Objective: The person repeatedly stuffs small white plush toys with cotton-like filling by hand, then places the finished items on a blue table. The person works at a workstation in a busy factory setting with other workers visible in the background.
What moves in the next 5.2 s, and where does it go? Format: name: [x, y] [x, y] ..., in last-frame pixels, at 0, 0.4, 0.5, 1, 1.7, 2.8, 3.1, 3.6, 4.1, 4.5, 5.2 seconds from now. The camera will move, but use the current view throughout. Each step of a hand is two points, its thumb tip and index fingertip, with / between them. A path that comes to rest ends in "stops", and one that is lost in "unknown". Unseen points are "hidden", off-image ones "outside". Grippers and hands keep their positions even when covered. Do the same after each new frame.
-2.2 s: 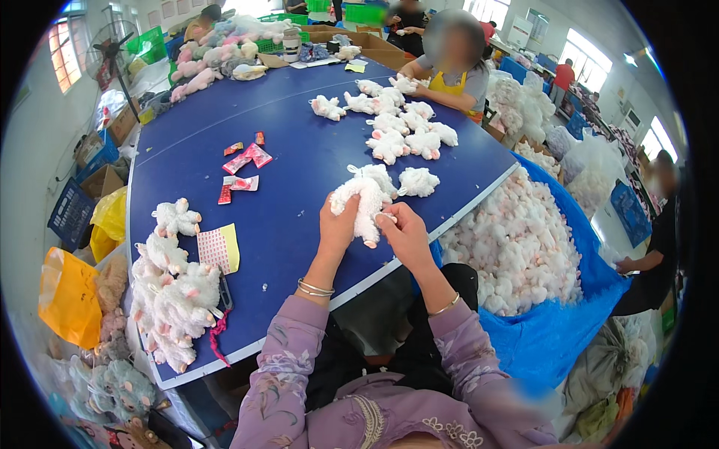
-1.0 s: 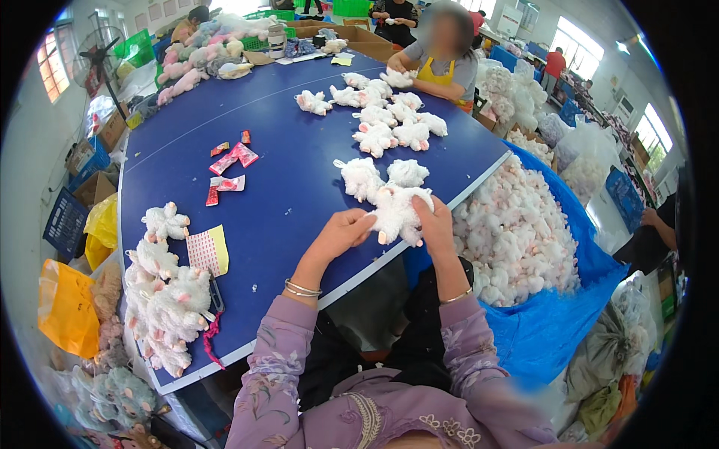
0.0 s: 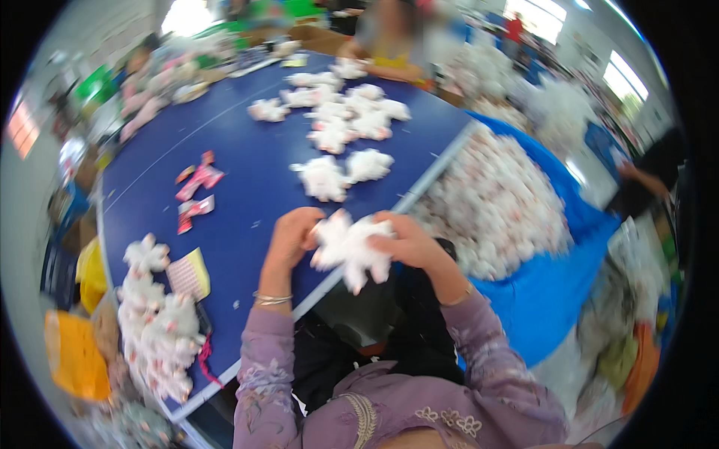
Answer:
white plush lamb toy: [352, 247] [418, 288] [439, 275] [555, 182] hidden hidden hidden hidden hidden hidden hidden
white plush lamb toy: [322, 178] [322, 178] [322, 178] [322, 178] [315, 185] [314, 207] [315, 211] [326, 217] [334, 224] [340, 225] [340, 218]
left hand: [307, 212]/[318, 217] [303, 206]/[317, 212] [305, 206]/[319, 212] [314, 209]/[327, 215] [305, 201]/[312, 217] [318, 207]/[302, 197] [308, 203]/[298, 197] [323, 209]/[310, 199] [319, 202]/[320, 201] [315, 197]/[322, 215] [315, 201]/[310, 211]
right hand: [369, 242]/[366, 237] [421, 267]/[410, 262] [445, 249]/[434, 244] [556, 198]/[551, 197] [337, 205]/[332, 191] [337, 216]/[345, 214] [334, 227]/[341, 223] [341, 208]/[341, 212] [347, 192]/[345, 203] [356, 182]/[348, 192] [351, 192]/[347, 192]

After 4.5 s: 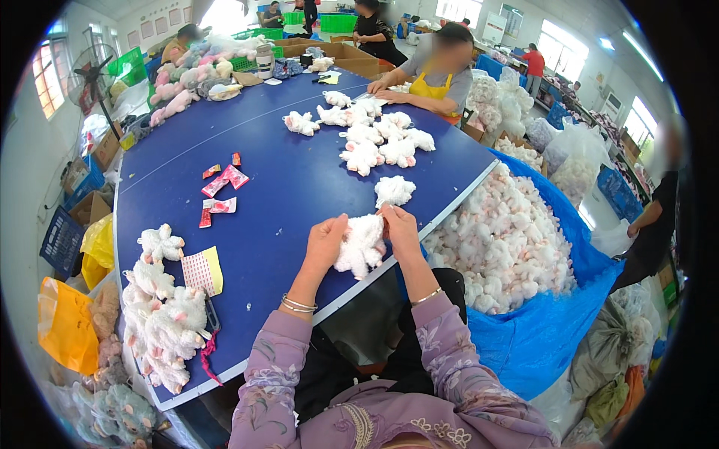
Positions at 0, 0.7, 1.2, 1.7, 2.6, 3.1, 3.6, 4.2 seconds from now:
white plush lamb toy: [362, 245] [361, 238] [350, 218] [357, 233] [362, 230] [352, 232] [364, 240] [372, 243]
left hand: [343, 215]/[346, 233] [342, 218]/[335, 227] [359, 232]/[358, 227] [272, 200]/[263, 207] [344, 219]/[326, 213] [348, 220]/[350, 220] [258, 193]/[259, 209] [278, 189]/[273, 201]
right hand: [382, 205]/[374, 214] [377, 215]/[373, 214] [368, 202]/[372, 191] [381, 221]/[377, 222] [378, 220]/[377, 215] [372, 234]/[374, 234] stops

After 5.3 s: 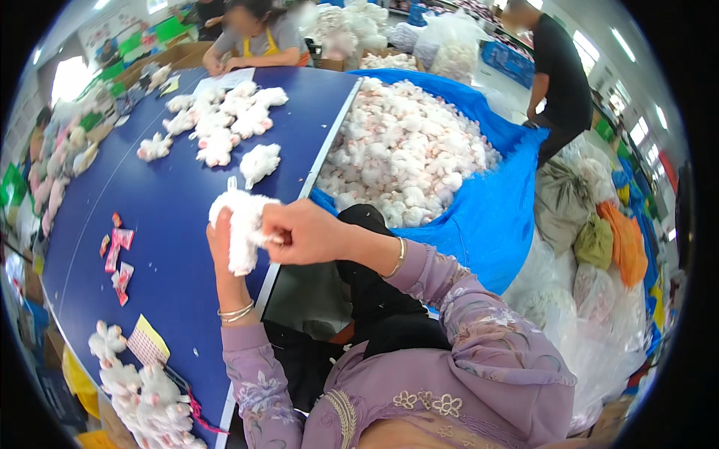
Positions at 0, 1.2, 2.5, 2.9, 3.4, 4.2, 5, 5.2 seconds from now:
white plush lamb toy: [259, 164] [250, 184] [243, 171] [243, 174] [269, 197] [315, 185] [309, 212] [317, 210]
left hand: [223, 206]/[240, 205] [243, 200]/[232, 194] [245, 200]/[250, 196] [239, 195]/[232, 195] [268, 212]/[262, 211] [288, 209]/[295, 202] [289, 224]/[295, 226] [296, 222]/[301, 227]
right hand: [273, 246]/[280, 234] [260, 174]/[258, 176] [230, 138]/[245, 147] [244, 134]/[255, 149] [271, 161]/[280, 180] [324, 142]/[320, 160] [319, 185]/[312, 190] [327, 186]/[317, 190]

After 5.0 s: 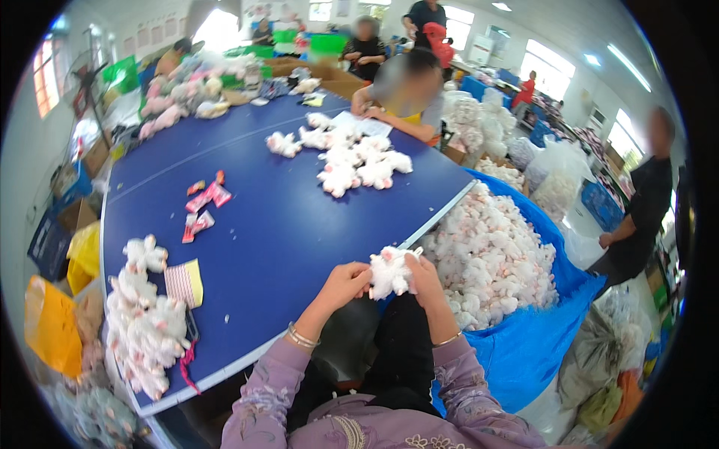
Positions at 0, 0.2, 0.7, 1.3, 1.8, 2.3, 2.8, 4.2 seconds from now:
white plush lamb toy: [391, 272] [399, 273] [399, 272] [390, 266] [417, 254] [438, 266] [527, 265] hidden
left hand: [372, 272]/[375, 276] [379, 273]/[379, 279] [378, 271]/[380, 269] [362, 269]/[367, 266] [384, 257]/[389, 251] [404, 277]/[400, 290] [403, 292]/[403, 297] [384, 237]/[380, 245]
right hand: [409, 256]/[401, 256] [416, 259]/[405, 258] [413, 256]/[402, 257] [412, 255]/[405, 252] [444, 240]/[434, 236] [462, 254]/[451, 254] [544, 265]/[536, 267] [349, 193]/[354, 187]

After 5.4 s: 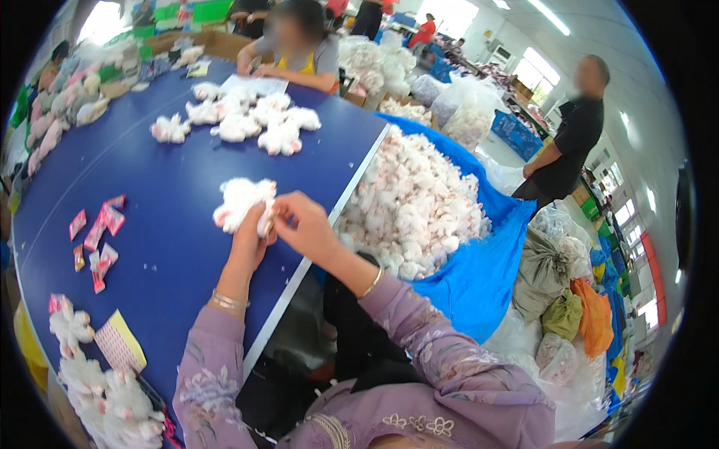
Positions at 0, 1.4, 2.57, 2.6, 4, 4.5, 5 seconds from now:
white plush lamb toy: [245, 205] [241, 202] [261, 210] [266, 210] hidden hidden hidden
white plush lamb toy: [280, 137] [280, 137] [280, 137] [280, 137] [280, 137] [280, 139] [268, 176]
left hand: [262, 203]/[271, 203] [258, 198]/[260, 191] [268, 217]/[272, 202] [266, 219]/[272, 207] [262, 218]/[269, 229] [274, 216]/[271, 234] [272, 200]/[271, 196]
right hand: [276, 217]/[279, 206] [269, 222]/[271, 214] [283, 243]/[286, 247] [287, 245]/[290, 251] [508, 91]/[522, 87] [290, 146]/[298, 135] [282, 165]/[277, 175]

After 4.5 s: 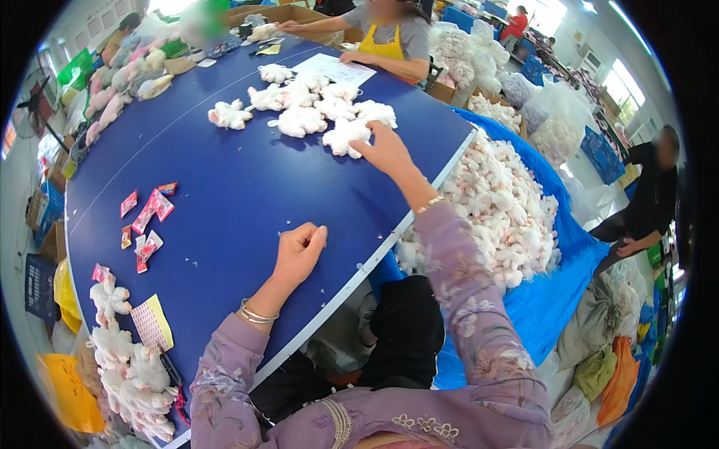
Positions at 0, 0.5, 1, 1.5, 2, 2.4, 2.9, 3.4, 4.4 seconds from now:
white plush lamb toy: [346, 136] [323, 182] [314, 206] [312, 208] [318, 213] [330, 219] [322, 216] [320, 219] [324, 227]
left hand: [323, 228]/[319, 246] [323, 212]/[324, 205] [309, 207]/[316, 193] [315, 208]/[327, 195] [315, 212]/[324, 200] [319, 213]/[333, 204] [318, 210]/[335, 206] [329, 222]/[336, 208] [330, 228]/[334, 212]
right hand: [356, 146]/[366, 133] [339, 174]/[333, 182] [343, 230]/[348, 213] [341, 222]/[345, 212] [352, 243]/[353, 234] [364, 246]/[365, 238] [351, 238]/[355, 227] [343, 247]/[345, 236] [354, 237]/[362, 234]

